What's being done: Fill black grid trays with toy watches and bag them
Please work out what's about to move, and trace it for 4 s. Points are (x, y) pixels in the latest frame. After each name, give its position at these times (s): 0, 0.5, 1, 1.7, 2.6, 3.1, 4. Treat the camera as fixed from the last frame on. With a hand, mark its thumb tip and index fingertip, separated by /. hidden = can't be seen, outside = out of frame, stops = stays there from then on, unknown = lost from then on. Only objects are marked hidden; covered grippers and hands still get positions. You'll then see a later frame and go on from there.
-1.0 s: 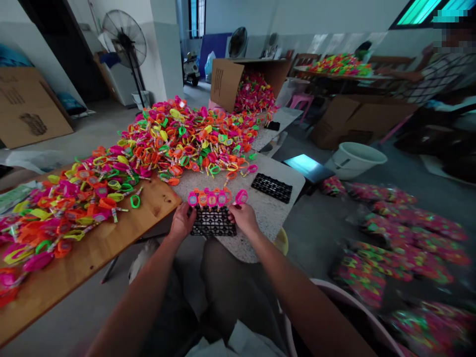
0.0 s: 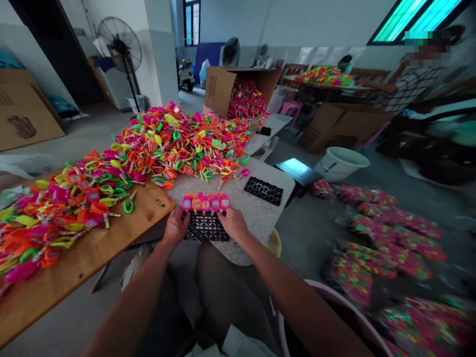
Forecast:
orange toy watch: hidden (226, 179) (225, 180) (237, 199) (233, 196) stops
yellow toy watch: hidden hidden hidden (226, 173) (226, 173) (226, 173) (235, 210)
right hand: (219, 212)/(220, 214) (227, 208)/(223, 209) (220, 190)/(222, 189) (226, 211)/(225, 215) (222, 211)/(222, 212) (231, 207)/(227, 208) (242, 201)/(245, 208)

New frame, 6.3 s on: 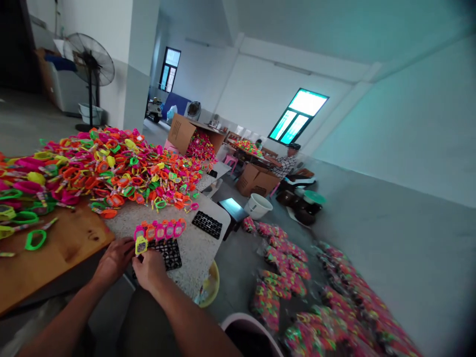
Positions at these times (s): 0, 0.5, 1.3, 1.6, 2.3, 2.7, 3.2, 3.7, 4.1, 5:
green toy watch: hidden hidden hidden (183, 198) (179, 218) (175, 235) (150, 237) (148, 236) (148, 235) (146, 239)
left hand: (136, 248)/(138, 247) (134, 249)/(136, 249) (134, 247)/(140, 242) (134, 247)/(140, 241) (131, 247)/(139, 240) (131, 248)/(138, 240) (129, 256)/(134, 246) (133, 254)/(135, 251) stops
right hand: (134, 259)/(135, 259) (135, 260)/(135, 258) (175, 238)/(170, 236) (189, 209)/(187, 208) unknown

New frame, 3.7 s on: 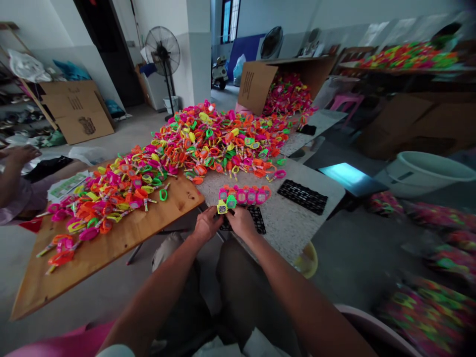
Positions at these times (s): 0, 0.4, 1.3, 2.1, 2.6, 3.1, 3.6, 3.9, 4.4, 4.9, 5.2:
orange toy watch: hidden hidden hidden (252, 174) (266, 179) (286, 186) (275, 204) (241, 207) (240, 208) (239, 211) (236, 210)
right hand: (226, 210)/(226, 212) (226, 210)/(227, 212) (233, 217)/(230, 215) (259, 177)/(261, 177) (251, 188)/(250, 190) (280, 193)/(280, 196) (255, 210)/(258, 213) (231, 213)/(231, 219) stops

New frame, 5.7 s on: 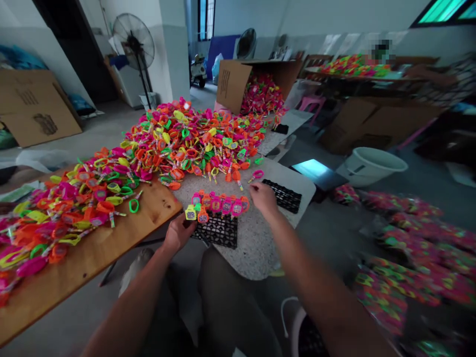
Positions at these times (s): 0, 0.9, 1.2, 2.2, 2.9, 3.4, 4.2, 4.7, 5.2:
orange toy watch: (236, 176) (244, 210) (224, 210) (206, 207) stops
orange toy watch: hidden hidden hidden (228, 177) (230, 177) (239, 209) (214, 217) (211, 212) (211, 212)
pink toy watch: (258, 175) (258, 175) (258, 175) (258, 175) (258, 175) (258, 175) (258, 175) (258, 175) (255, 186)
right hand: (252, 186)/(249, 188) (227, 217)/(226, 214) (215, 218)/(215, 219) (235, 211)/(232, 217) (237, 176)/(235, 173) (232, 215)/(231, 220) (211, 221)/(211, 224) (242, 199)/(238, 201) unknown

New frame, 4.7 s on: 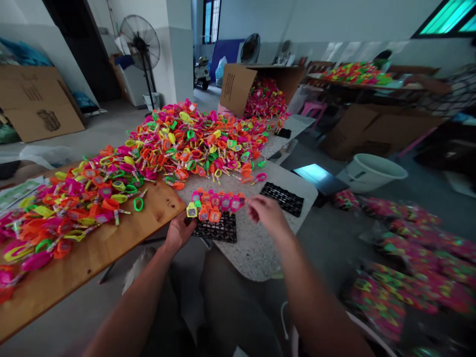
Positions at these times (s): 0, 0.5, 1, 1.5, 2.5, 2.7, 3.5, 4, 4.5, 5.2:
pink toy watch: (260, 178) (258, 190) (254, 208) (233, 206) (234, 211) (232, 209) (222, 209) stops
left hand: (194, 220)/(194, 221) (193, 219)/(193, 219) (187, 218)/(186, 207) (214, 214)/(213, 199) (212, 216)/(218, 205) (212, 216)/(218, 205) (212, 217)/(218, 205) (212, 218)/(217, 206) (199, 218)/(201, 198) (201, 228)/(195, 206)

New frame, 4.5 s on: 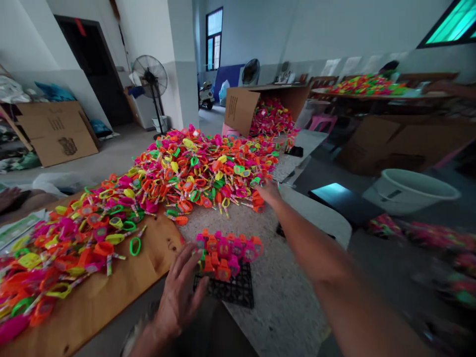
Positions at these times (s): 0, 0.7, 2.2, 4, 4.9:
pink toy watch: hidden (252, 212) (256, 284) (223, 273) (223, 273)
green toy watch: hidden hidden hidden (256, 248) (232, 258)
left hand: (201, 278)/(203, 254) (204, 288)/(197, 258) (223, 284)/(225, 257) (214, 278)/(217, 255) (224, 280)/(228, 257)
right hand: (255, 185)/(260, 179) (252, 216)/(252, 203) (234, 283)/(231, 277) (267, 246)/(261, 243) (229, 271)/(228, 267)

